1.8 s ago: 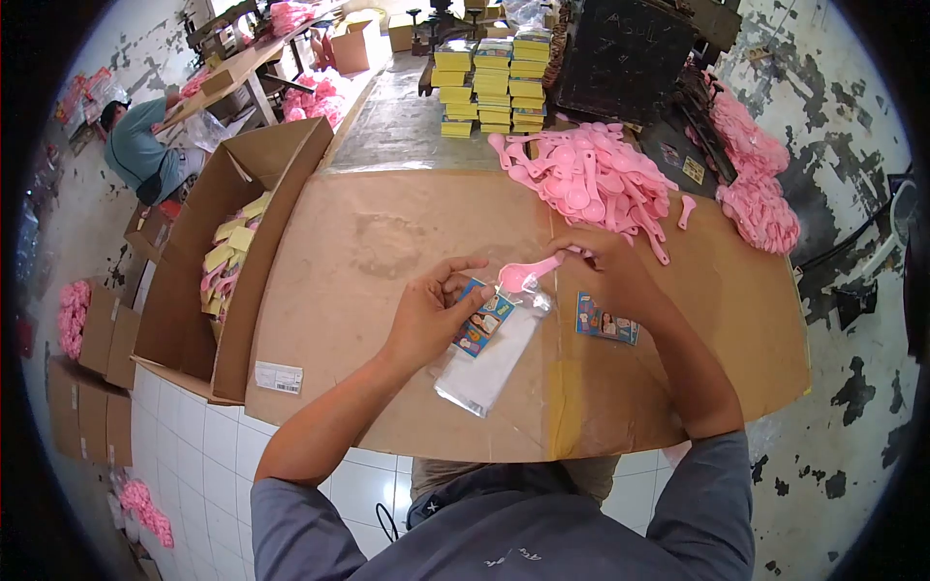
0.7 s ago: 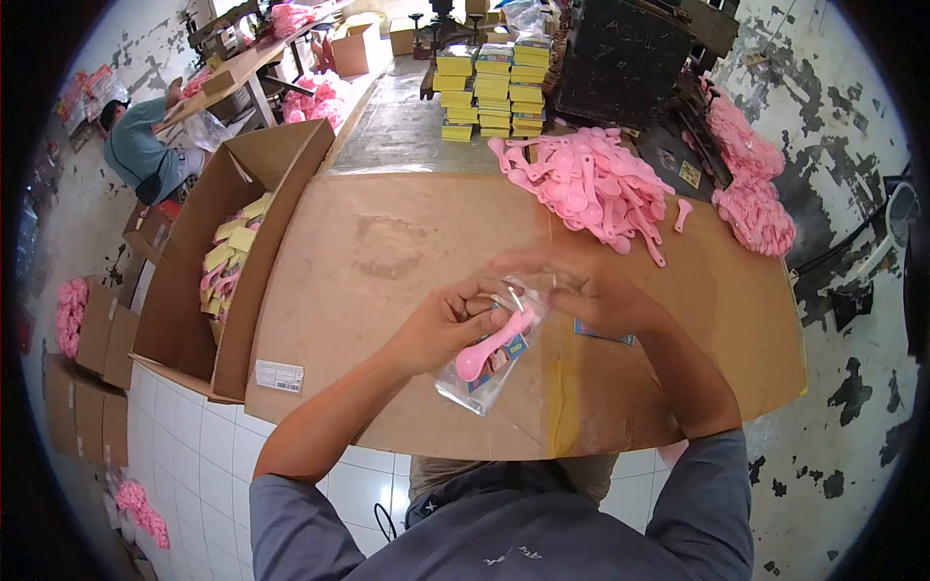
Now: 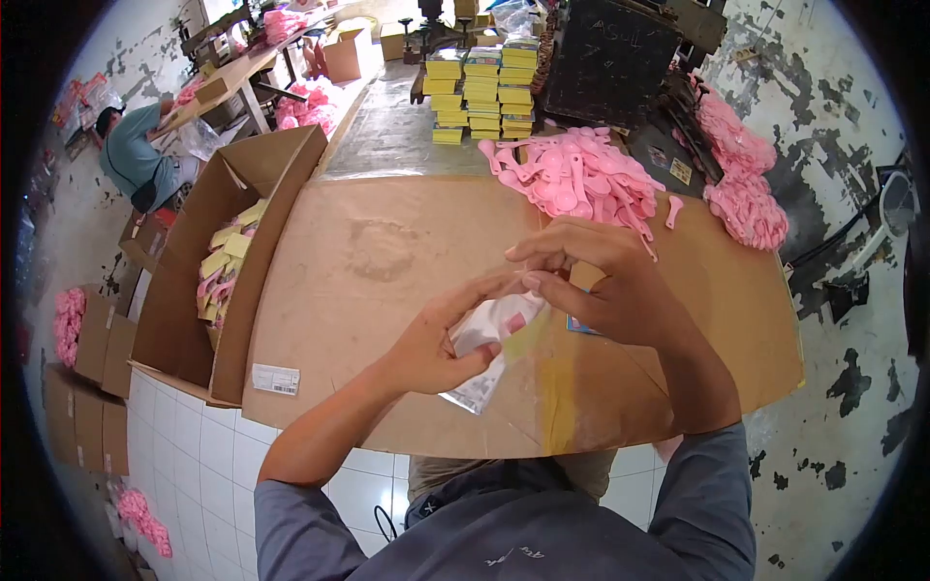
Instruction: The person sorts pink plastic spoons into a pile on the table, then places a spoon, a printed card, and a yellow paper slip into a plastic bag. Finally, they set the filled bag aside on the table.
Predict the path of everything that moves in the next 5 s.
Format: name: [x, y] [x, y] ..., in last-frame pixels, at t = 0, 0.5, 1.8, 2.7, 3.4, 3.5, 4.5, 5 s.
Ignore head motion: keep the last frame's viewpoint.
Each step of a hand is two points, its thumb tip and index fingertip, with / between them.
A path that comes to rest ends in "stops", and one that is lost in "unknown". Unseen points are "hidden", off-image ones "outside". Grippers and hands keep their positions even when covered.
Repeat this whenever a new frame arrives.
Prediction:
pink plastic spoon: [501, 325] [493, 385] [473, 397] [516, 360] [509, 370] [512, 367] [444, 252] hidden
blue printed card with yellow back: [516, 338] [501, 346] [499, 364] [511, 327] [508, 331] [512, 330] [409, 216] hidden
clear plastic bag: [496, 324] [503, 335] [503, 350] [512, 321] [508, 327] [512, 329] [416, 224] hidden
left hand: [494, 349]/[514, 281] [494, 306]/[503, 271] [504, 334]/[510, 287] [491, 292]/[501, 289] [485, 306]/[494, 291] [485, 306]/[496, 296] [387, 236]/[397, 230] [495, 323]/[477, 301]
right hand: [541, 283]/[522, 256] [534, 269]/[530, 247] [541, 280]/[544, 271] [561, 312]/[557, 274] [535, 294]/[524, 288] [539, 293]/[527, 289] [563, 284]/[552, 261] [606, 314]/[607, 296]

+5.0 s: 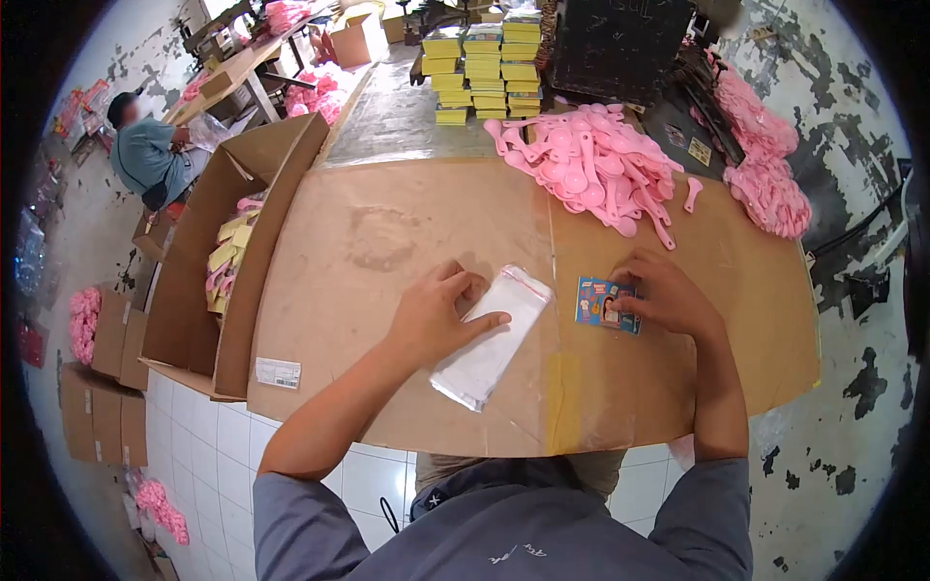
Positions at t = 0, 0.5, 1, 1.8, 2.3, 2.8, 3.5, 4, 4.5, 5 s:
blue printed card with yellow back: [604, 304] [595, 301] [532, 334] [607, 299] [554, 249] [537, 252] [542, 266] [501, 271] [476, 310] [475, 310]
clear plastic bag: [491, 337] [491, 337] [489, 337] [457, 287] [484, 324] [485, 330] [486, 324] [482, 319] [482, 301] [482, 302]
left hand: [497, 316]/[479, 292] [484, 302]/[480, 285] [489, 305]/[491, 291] [455, 267]/[461, 247] [487, 293]/[492, 269] [489, 299]/[495, 267] [490, 295]/[492, 259] [489, 291]/[490, 253] [481, 282]/[486, 259] [482, 284]/[490, 265]
right hand: [618, 306]/[619, 286] [611, 284]/[607, 277] [555, 322]/[546, 314] [624, 282]/[621, 275] [578, 238]/[575, 227] [558, 238]/[552, 227] [561, 251]/[553, 241] [541, 260]/[537, 248] [619, 186]/[618, 169] [609, 208]/[609, 194]

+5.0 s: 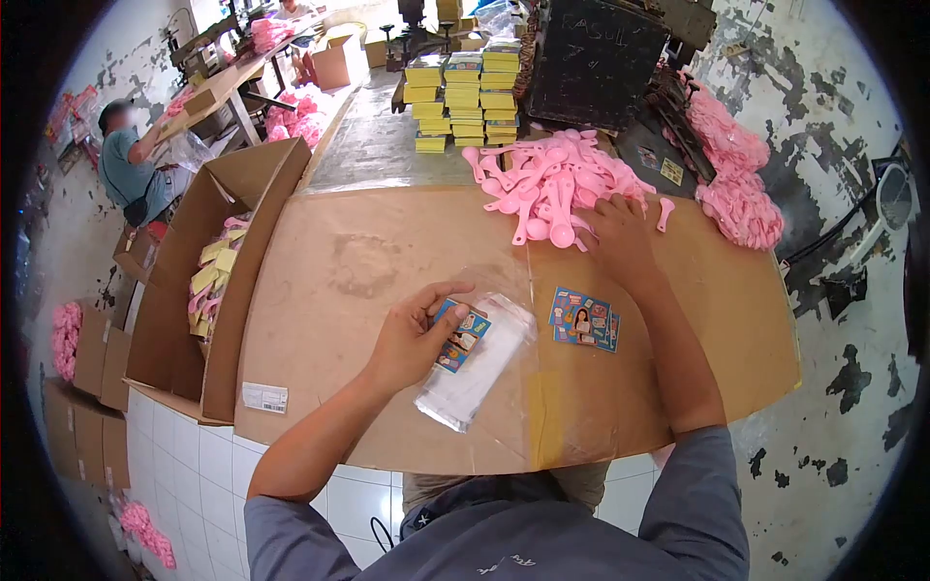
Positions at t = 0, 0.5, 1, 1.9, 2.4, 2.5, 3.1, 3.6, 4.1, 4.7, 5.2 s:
blue printed card with yellow back: [458, 334] [458, 333] [467, 346] [463, 378] [482, 351] [477, 352] [467, 374] [468, 359] [474, 353] [484, 331] [484, 340]
clear plastic bag: [465, 327] [466, 320] [471, 342] [460, 366] [473, 344] [473, 349] [468, 368] [471, 339] [476, 339] [484, 328] [484, 340]
pink plastic spoon: hidden hidden [515, 265] [456, 369] [484, 325] [474, 332] [449, 410] [463, 389] [476, 389] [489, 367] [490, 380]
left hand: [464, 310]/[470, 291] [463, 307]/[467, 287] [475, 319]/[481, 293] [472, 330]/[491, 310] [481, 353]/[482, 290] [476, 341]/[482, 288] [471, 334]/[469, 285] [459, 314]/[463, 276] [458, 305]/[467, 280] [456, 309]/[466, 293] [443, 313]/[462, 300]
right hand: [583, 232]/[583, 219] [605, 203]/[604, 186] [520, 273]/[524, 207] [496, 319]/[475, 303] [503, 309]/[505, 295] [500, 314]/[502, 298] [486, 301]/[478, 289] [711, 269]/[708, 251] [554, 325]/[543, 288] [508, 296]/[498, 288] [517, 296]/[505, 293]

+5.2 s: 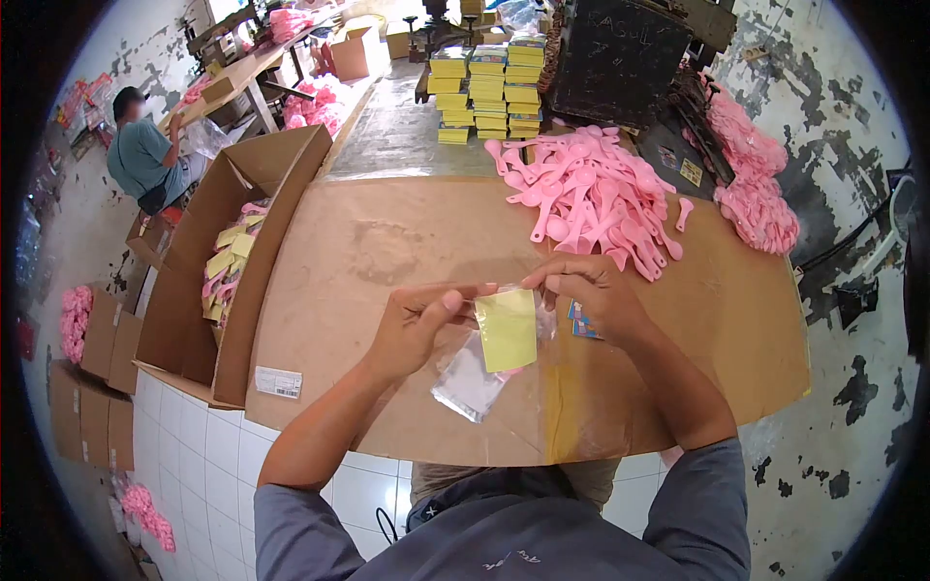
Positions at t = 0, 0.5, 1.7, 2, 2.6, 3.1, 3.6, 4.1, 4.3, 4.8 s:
blue printed card with yellow back: [586, 320] hidden [602, 298] [557, 345] [559, 290] [512, 326] [485, 328] [485, 323] [487, 327] [481, 374]
clear plastic bag: [472, 382] [472, 382] [492, 350] [489, 349] [492, 347] [488, 355] [491, 322] [492, 320] [495, 322] [491, 356]
pink plastic spoon: hidden hidden hidden hidden hidden hidden [575, 238] [540, 279] [543, 279] [489, 353]
left hand: [467, 301]/[486, 289] [475, 297]/[486, 281] [486, 320]/[475, 309] [482, 309]/[477, 300] [493, 309]/[498, 315] [501, 332]/[504, 325] [490, 303]/[495, 295] [490, 303]/[495, 296] [491, 307]/[496, 296] [502, 333]/[514, 314]
right hand: [541, 287]/[529, 284] [531, 315]/[517, 285] [620, 300]/[615, 287] [563, 343]/[551, 329] [577, 289]/[564, 267] [521, 312]/[505, 285] [586, 240]/[576, 225] [566, 282]/[552, 270] [574, 276]/[559, 264] [532, 325]/[476, 287]

